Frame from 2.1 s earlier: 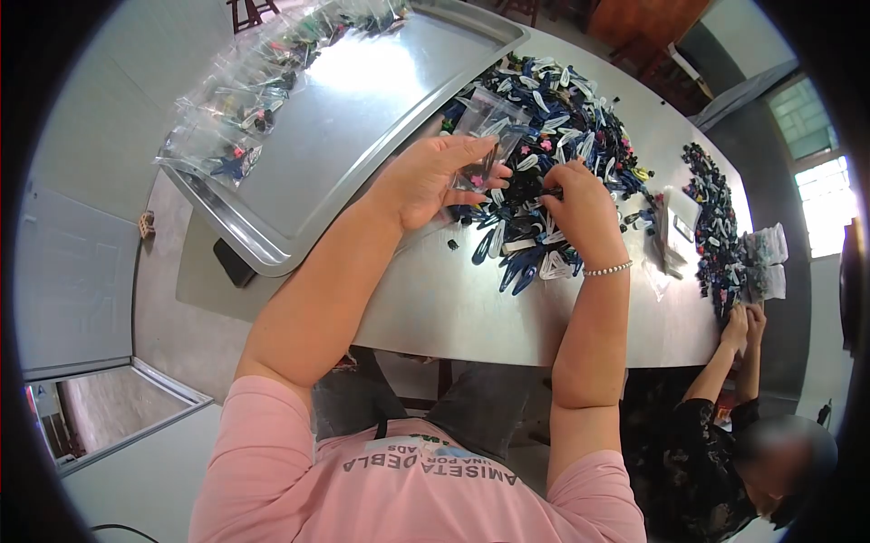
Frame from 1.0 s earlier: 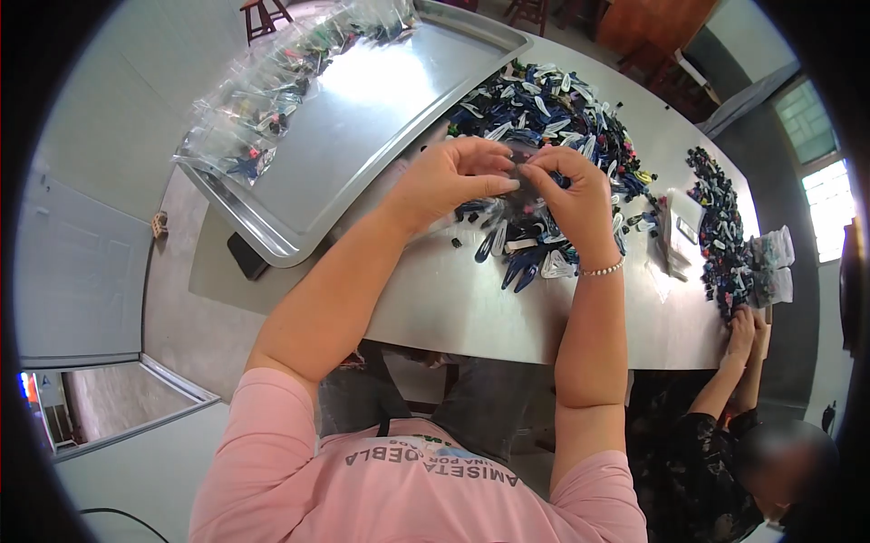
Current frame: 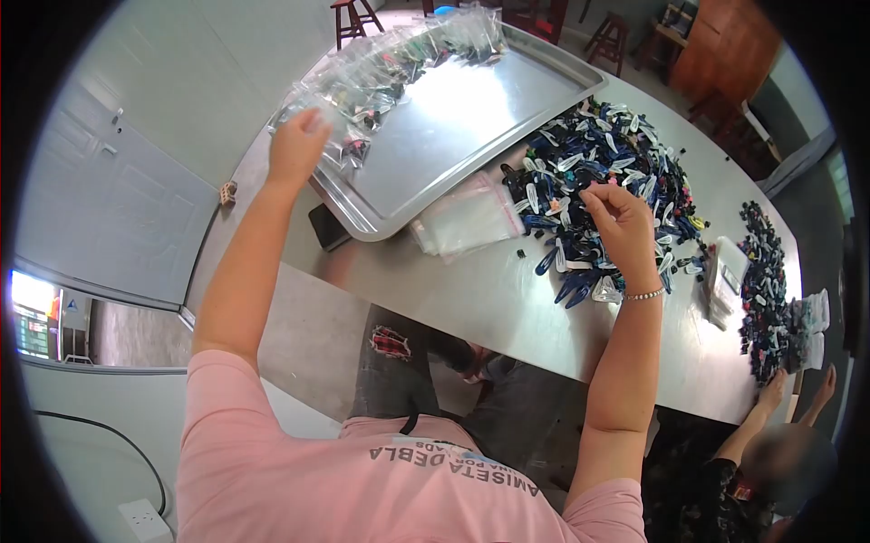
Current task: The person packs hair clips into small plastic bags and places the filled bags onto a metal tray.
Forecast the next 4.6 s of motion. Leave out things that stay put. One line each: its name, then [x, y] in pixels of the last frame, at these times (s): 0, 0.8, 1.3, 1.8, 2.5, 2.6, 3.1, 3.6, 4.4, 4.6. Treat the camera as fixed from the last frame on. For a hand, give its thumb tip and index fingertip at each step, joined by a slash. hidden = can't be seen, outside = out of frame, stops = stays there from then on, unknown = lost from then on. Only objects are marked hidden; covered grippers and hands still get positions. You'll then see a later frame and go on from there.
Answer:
small clear zip bag: hidden [471, 211] [487, 213] [572, 193] [558, 129] [572, 139] [594, 181] [585, 184] [585, 185] [561, 150]
small black claw clip: [521, 254] [521, 254] [521, 254] [521, 254] [527, 303] [528, 310] [524, 336] stops
left hand: [334, 127]/[328, 118] [473, 252]/[475, 233] [484, 241]/[474, 244] [553, 182]/[546, 184] [531, 120]/[527, 121] [549, 137]/[543, 138] [577, 184]/[575, 181] [572, 212]/[583, 202] [580, 229]/[588, 213] [570, 191]/[567, 176]
right hand: [586, 195]/[586, 194] [577, 202]/[580, 201] [572, 207]/[571, 205] [610, 183]/[611, 172] [532, 236]/[531, 227] [539, 235]/[539, 226] [598, 192]/[601, 182] [579, 208]/[577, 197] [563, 216]/[567, 207] [575, 221]/[580, 208]

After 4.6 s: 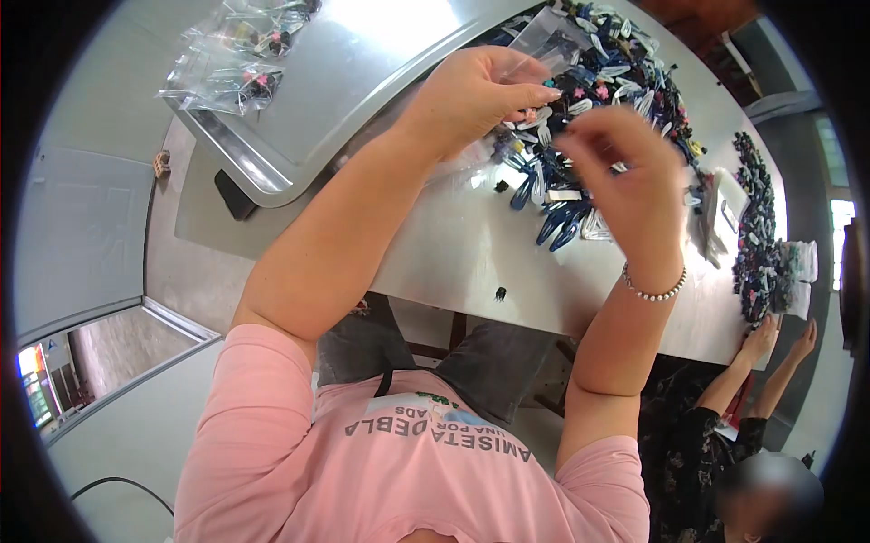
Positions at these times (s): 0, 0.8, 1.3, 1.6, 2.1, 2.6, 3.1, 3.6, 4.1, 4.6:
small clear zip bag: [542, 48] [553, 57] [567, 95] [568, 102] [580, 123] [577, 102] [575, 93] [582, 95] [577, 92] [561, 83]
left hand: [559, 103]/[550, 82] [556, 105]/[555, 90] [573, 142]/[573, 128] [567, 142]/[569, 131] [562, 189]/[581, 150] [567, 170]/[571, 136] [568, 146]/[566, 118] [565, 142]/[568, 120] [560, 136]/[564, 114] [560, 134]/[562, 114]
right hand: [568, 145]/[576, 128] [488, 202]/[479, 186] [581, 110]/[591, 94] [569, 140]/[567, 121] [547, 164]/[545, 148] [576, 148]/[584, 119] [496, 321]/[488, 300] [567, 257]/[549, 228] [608, 163]/[607, 156] [584, 84]/[586, 62]

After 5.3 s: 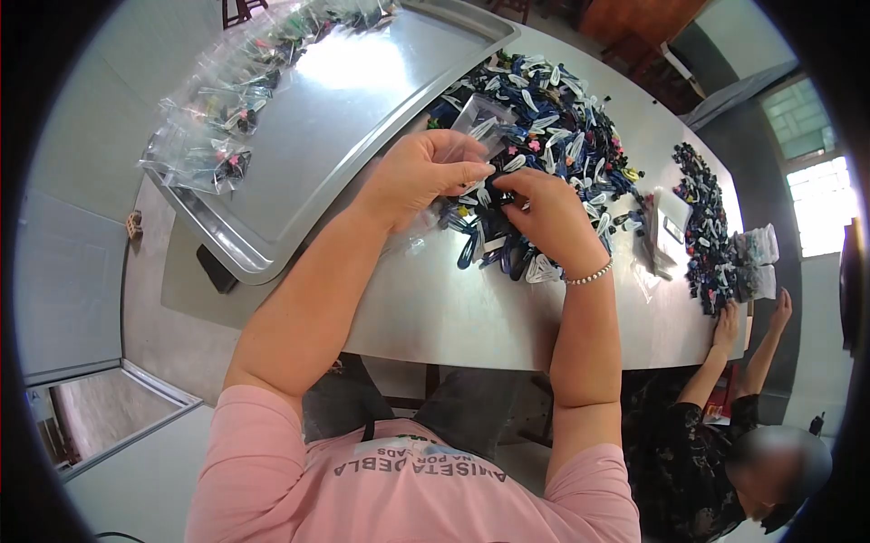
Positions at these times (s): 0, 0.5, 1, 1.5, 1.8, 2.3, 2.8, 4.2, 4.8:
small clear zip bag: [480, 128] [476, 128] [489, 143] [499, 154] [486, 139] [496, 153] [505, 161] [187, 149] [187, 149]
left hand: [485, 172]/[485, 158] [489, 170]/[482, 159] [490, 187]/[488, 169] [492, 197]/[495, 178] [489, 179]/[487, 166] [494, 195]/[494, 178] [500, 184]/[507, 182] [391, 274]/[380, 242] [375, 269]/[372, 263]
right hand: [509, 206]/[501, 184] [508, 202]/[507, 185] [575, 141]/[551, 144] [537, 162]/[524, 151] [513, 204]/[510, 189] [529, 159]/[531, 139] [522, 166]/[513, 162] [482, 190]/[480, 186] [475, 195]/[472, 188]

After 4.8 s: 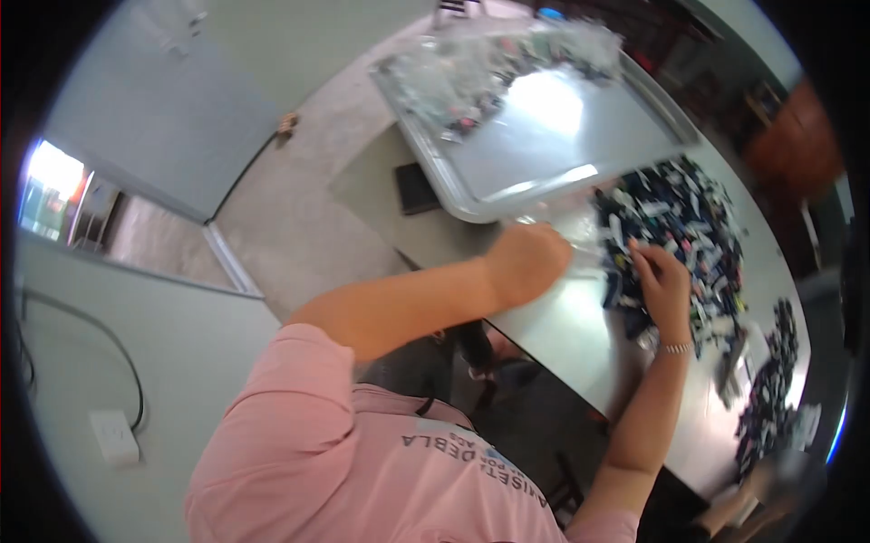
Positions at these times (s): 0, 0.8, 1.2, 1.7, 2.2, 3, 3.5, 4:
small clear zip bag: hidden [624, 234] [667, 210] [674, 251] [676, 239] [682, 259] [683, 265] [674, 269]
left hand: [547, 266]/[546, 261] [568, 267]/[564, 256] [675, 199]/[674, 238] [678, 235]/[672, 250] [660, 258]/[659, 260] [654, 282]/[670, 271] [646, 290]/[674, 260] [632, 298]/[674, 254]
right hand: [638, 254]/[637, 248] [650, 255]/[651, 246] [691, 249]/[688, 241] [691, 257]/[688, 250] [680, 254]/[692, 236] [665, 274]/[667, 259] [656, 279]/[659, 268] [645, 282]/[654, 270]

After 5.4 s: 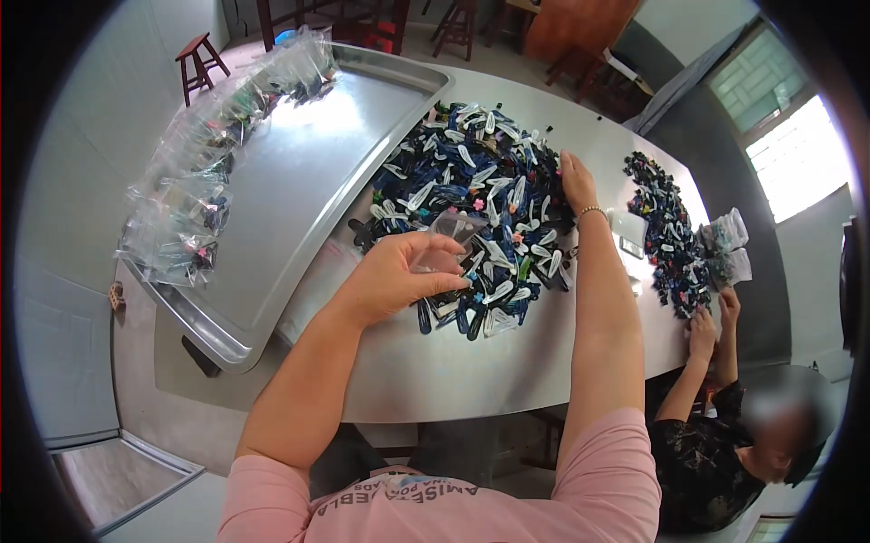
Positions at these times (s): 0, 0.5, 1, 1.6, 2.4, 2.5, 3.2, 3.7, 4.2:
small clear zip bag: [450, 236] [440, 226] [411, 199] [409, 196] [416, 205] [418, 205] [444, 229] [451, 242] [440, 226]
left hand: [456, 286]/[459, 255] [452, 274]/[453, 247] [435, 244]/[429, 225] [430, 240]/[424, 222] [435, 246]/[429, 229] [438, 248]/[429, 231] [456, 278]/[449, 261] [460, 292]/[455, 266] [454, 278]/[447, 256]
right hand: [564, 150]/[565, 155] [547, 150]/[527, 153] [484, 193]/[478, 184] [474, 250]/[469, 230] [453, 271]/[445, 245] [456, 266]/[451, 246] [506, 221]/[493, 207] [493, 235]/[490, 217] [492, 265]/[485, 249]

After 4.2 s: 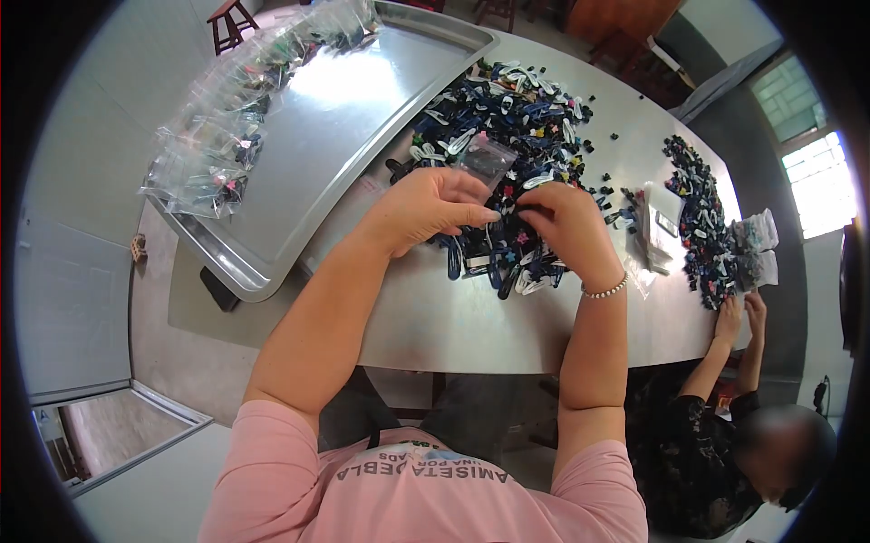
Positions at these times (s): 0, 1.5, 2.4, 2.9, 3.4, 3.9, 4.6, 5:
small clear zip bag: [483, 166] [463, 145] [499, 199] [491, 184] [493, 181] [259, 152] [242, 169] [242, 169]
left hand: [494, 217]/[487, 198] [476, 190]/[471, 175] [502, 252]/[507, 226] [505, 229]/[511, 215] [480, 182]/[480, 179] [238, 142]/[242, 142] [392, 271]/[379, 250] [371, 265]/[370, 262]
right hand: [531, 214]/[525, 197] [463, 269]/[463, 269] [517, 209]/[513, 182] [520, 185]/[514, 176] [536, 174]/[527, 176] [512, 187]/[508, 187] [502, 196]/[500, 195] [498, 202]/[497, 198]

